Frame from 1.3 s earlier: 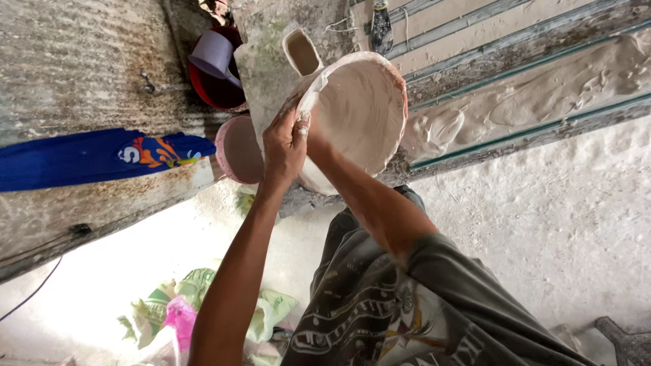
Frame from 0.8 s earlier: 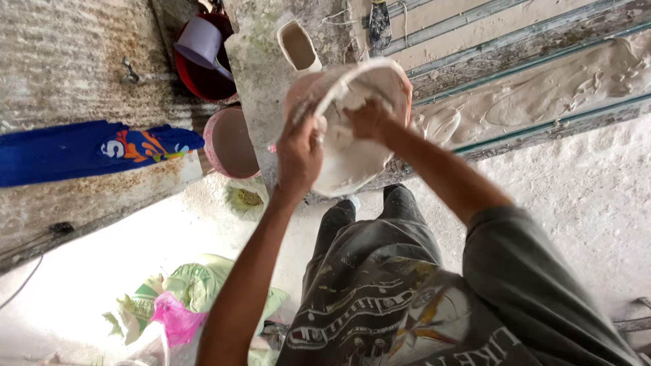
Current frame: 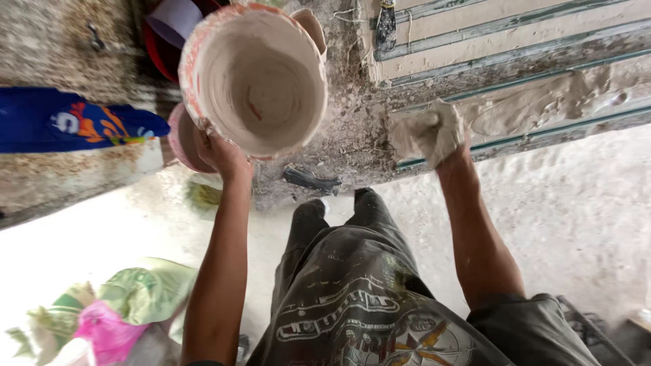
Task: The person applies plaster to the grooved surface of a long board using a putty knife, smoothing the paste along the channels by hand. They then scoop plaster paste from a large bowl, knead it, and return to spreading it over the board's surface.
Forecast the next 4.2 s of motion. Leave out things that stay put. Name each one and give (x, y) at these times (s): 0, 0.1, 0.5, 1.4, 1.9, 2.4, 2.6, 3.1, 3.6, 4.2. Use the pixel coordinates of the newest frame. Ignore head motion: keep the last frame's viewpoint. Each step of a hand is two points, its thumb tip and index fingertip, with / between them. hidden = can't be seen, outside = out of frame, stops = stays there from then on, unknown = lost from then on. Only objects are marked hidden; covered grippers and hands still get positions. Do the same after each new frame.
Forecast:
plaster-coated bucket: (254, 81) (257, 86) (262, 99) (262, 99) hidden hidden hidden hidden hidden hidden
flat dark scraper blade: (311, 181) (311, 181) (311, 181) (336, 152) (366, 129) (367, 121) (376, 118) (390, 111) (499, 85) outside
left hand: (207, 123)/(201, 109) (211, 125)/(202, 112) (260, 180)/(247, 179) (347, 185)/(344, 179) (376, 159)/(365, 154) (379, 152)/(368, 147) (382, 146)/(379, 142) (380, 139)/(364, 137) (480, 112)/(466, 107) outside/(640, 71)
right hand: (434, 97)/(425, 103) (439, 95)/(431, 98) (389, 127)/(387, 128) (401, 116)/(380, 97) (371, 86)/(358, 80) (371, 77)/(367, 76) (383, 76)/(377, 73) (393, 66)/(382, 61) (480, 37)/(487, 39) outside

